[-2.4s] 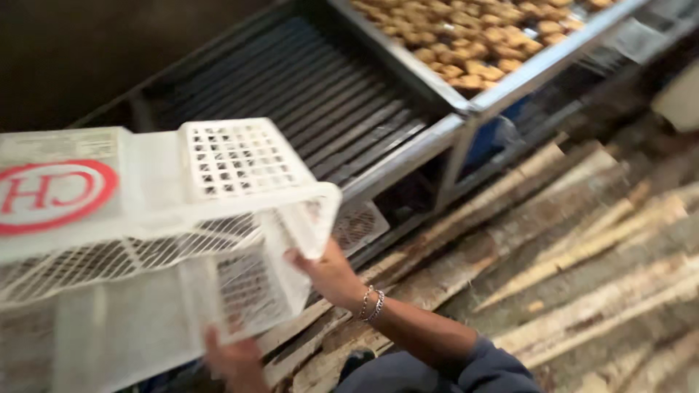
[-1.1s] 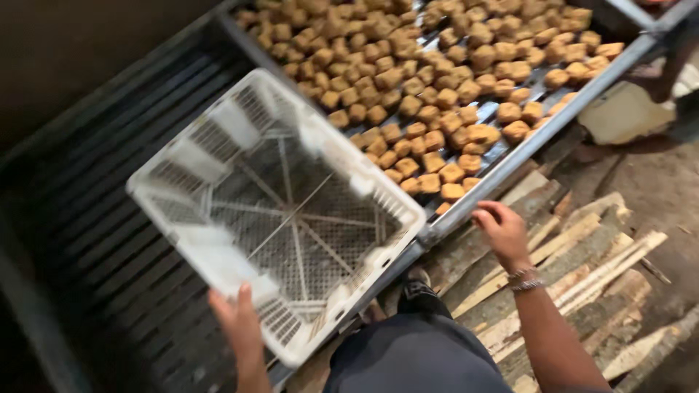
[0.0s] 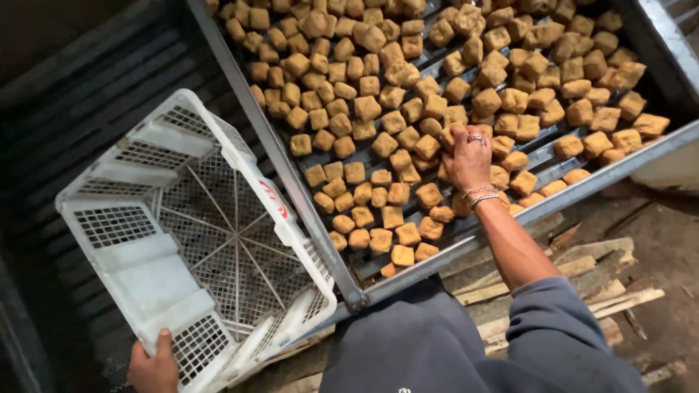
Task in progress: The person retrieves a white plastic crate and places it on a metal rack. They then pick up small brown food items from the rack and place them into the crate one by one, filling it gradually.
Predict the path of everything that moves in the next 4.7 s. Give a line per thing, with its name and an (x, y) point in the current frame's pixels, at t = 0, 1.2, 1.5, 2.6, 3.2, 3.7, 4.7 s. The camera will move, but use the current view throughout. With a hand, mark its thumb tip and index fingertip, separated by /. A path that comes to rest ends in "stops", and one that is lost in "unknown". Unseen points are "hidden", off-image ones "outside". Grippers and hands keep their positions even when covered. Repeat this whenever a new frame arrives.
white plastic crate: (202, 240) (211, 246) (216, 241) (221, 250) stops
handful of fried tofu cubes: (457, 135) (382, 137) (368, 133) (313, 296) (317, 293) (327, 289) (311, 299)
left hand: (168, 327)/(153, 334) (173, 333)/(161, 340) (165, 320)/(156, 318) (291, 312)/(294, 307) (284, 303)/(286, 293) (321, 297)/(303, 286) (295, 303)/(295, 293)
right hand: (446, 155)/(455, 131) (382, 158)/(384, 129) (374, 149)/(372, 121) (305, 307)/(299, 300) (323, 279)/(319, 278) (329, 292)/(306, 275) (295, 317)/(300, 302)

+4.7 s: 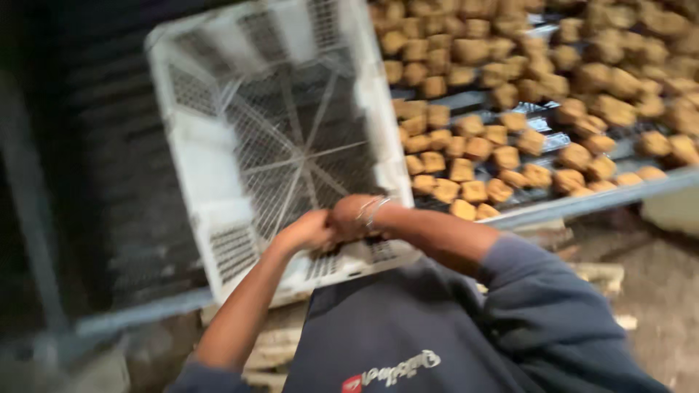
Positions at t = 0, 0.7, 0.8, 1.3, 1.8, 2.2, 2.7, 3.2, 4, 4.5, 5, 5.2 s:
handful of fried tofu cubes: hidden (536, 172) (533, 171) (539, 118) (536, 117) (519, 140) (491, 134) (472, 103) (283, 246) (303, 244) stops
left hand: (332, 234)/(331, 227) (321, 240)/(319, 221) (322, 241)/(320, 221) (324, 241)/(316, 227) (324, 236)/(317, 224) (322, 231)/(316, 217) (323, 232)/(317, 220) (322, 233)/(316, 222) (235, 229)/(227, 218) (280, 230)/(282, 232) (293, 248)/(288, 241) (287, 236)/(282, 219)
right hand: (337, 244)/(342, 233) (541, 173)/(543, 167) (538, 177)/(541, 168) (523, 130)/(545, 115) (517, 137)/(546, 110) (500, 152)/(525, 126) (482, 162)/(502, 123) (449, 139)/(478, 104) (289, 252)/(256, 226) (304, 244)/(293, 236) (368, 182)/(360, 169) (504, 143)/(508, 119)

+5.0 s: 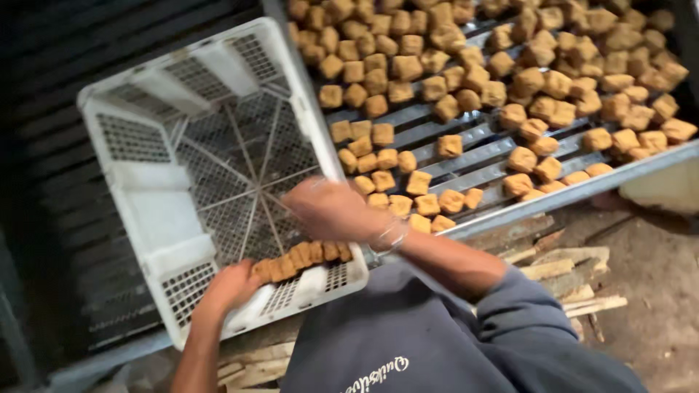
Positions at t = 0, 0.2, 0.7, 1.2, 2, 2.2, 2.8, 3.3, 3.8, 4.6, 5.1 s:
handful of fried tofu cubes: hidden (454, 131) (443, 105) (404, 158) (399, 132) (392, 147) (376, 176) (300, 180) (321, 222) (300, 237) (296, 239)
left hand: (255, 277)/(251, 270) (246, 267)/(242, 250) (252, 252)/(245, 239) (253, 251)/(246, 240) (253, 248)/(246, 235) (253, 245)/(245, 233) (260, 246)/(253, 233) (240, 226)/(237, 215) (289, 226)/(289, 219) (277, 238)/(269, 230) (278, 241)/(270, 233)
right hand: (304, 215)/(292, 204) (444, 156)/(442, 134) (436, 120)/(440, 98) (400, 175)/(409, 146) (388, 151)/(406, 123) (390, 162)/(387, 133) (392, 196)/(377, 176) (314, 211)/(307, 197) (304, 226)/(292, 214) (532, 142)/(557, 137) (524, 157)/(546, 144)

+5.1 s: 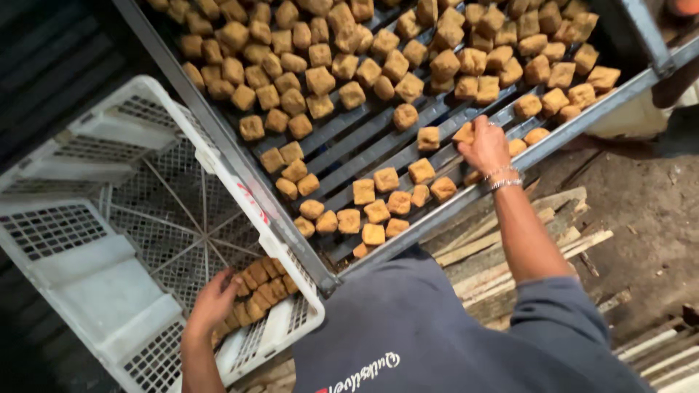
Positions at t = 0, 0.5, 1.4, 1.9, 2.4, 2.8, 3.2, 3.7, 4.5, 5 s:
handful of fried tofu cubes: (258, 274) (262, 271) (266, 268) (271, 265) (263, 273) stops
handful of fried tofu cubes: (467, 135) (428, 142) (386, 166) (383, 166) (358, 158) (165, 290) (213, 299) (227, 291) (223, 296) (222, 301)
handful of fried tofu cubes: hidden hidden hidden hidden hidden hidden hidden hidden (519, 107) (430, 123)
left hand: (239, 281)/(231, 273) (241, 277)/(233, 268) (243, 278)/(234, 266) (243, 275)/(234, 266) (215, 277)/(204, 268) (113, 332)/(108, 320) (175, 286)/(193, 294) (226, 289)/(219, 287) (219, 287)/(212, 284) (220, 289)/(211, 285)
right hand: (458, 141)/(476, 123) (416, 157)/(429, 139) (379, 192)/(389, 157) (363, 189)/(385, 156) (345, 183)/(359, 149) (202, 305)/(158, 288) (229, 301)/(202, 297) (250, 174)/(233, 155) (507, 114)/(515, 105) (429, 133)/(434, 108)

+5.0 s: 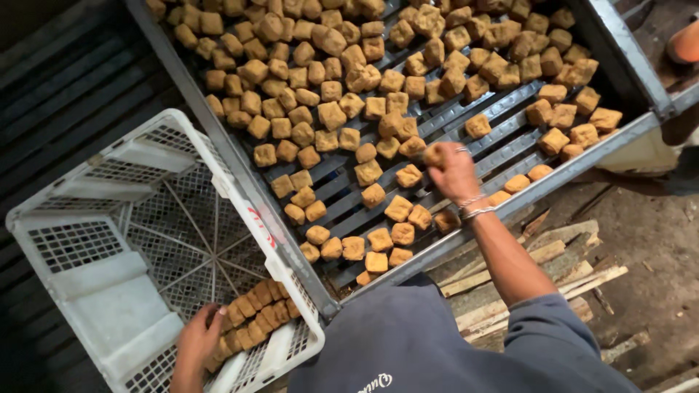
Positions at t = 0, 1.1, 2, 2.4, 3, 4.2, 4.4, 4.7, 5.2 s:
handful of fried tofu cubes: (436, 155) (363, 161) (374, 137) (174, 287) (246, 290) (255, 274) stops
handful of fried tofu cubes: hidden hidden hidden hidden hidden (392, 200) (350, 208) (333, 190) (345, 132)
left hand: (222, 308)/(215, 303) (228, 304)/(218, 297) (224, 309)/(218, 301) (187, 289)/(185, 280) (236, 272)/(240, 274) (239, 283)/(227, 274) stops
right hand: (434, 164)/(440, 142) (355, 178)/(366, 146) (384, 155)/(372, 126) (239, 269)/(223, 266) (253, 273)/(247, 272) (388, 209)/(391, 194) (346, 224)/(352, 201) (334, 205)/(335, 187) (351, 148)/(342, 126)

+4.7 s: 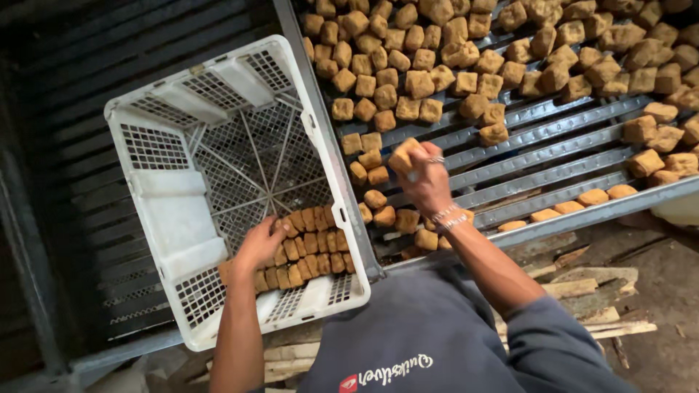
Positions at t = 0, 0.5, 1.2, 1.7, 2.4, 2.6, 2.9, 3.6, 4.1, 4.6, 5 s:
handful of fried tofu cubes: (406, 157) (431, 103) (416, 79) (216, 188) (253, 237) (262, 235) (258, 237) stops
handful of fried tofu cubes: hidden hidden hidden hidden hidden hidden hidden hidden (477, 136) (446, 158) (444, 122)
left hand: (287, 225)/(273, 216) (285, 227)/(274, 218) (286, 228)/(275, 215) (183, 216)/(175, 207) (235, 214)/(241, 220) (241, 226)/(236, 229) (245, 226)/(236, 231) (252, 222)/(247, 220) (255, 227)/(249, 224) stops
right hand: (402, 173)/(411, 153) (431, 122)/(431, 96) (418, 90)/(433, 53) (240, 213)/(220, 180) (263, 240)/(259, 234) (249, 217)/(239, 196) (452, 49)/(458, 36) (527, 122)/(528, 112) (468, 141)/(482, 126) (444, 178)/(455, 155) (431, 141)/(452, 117)

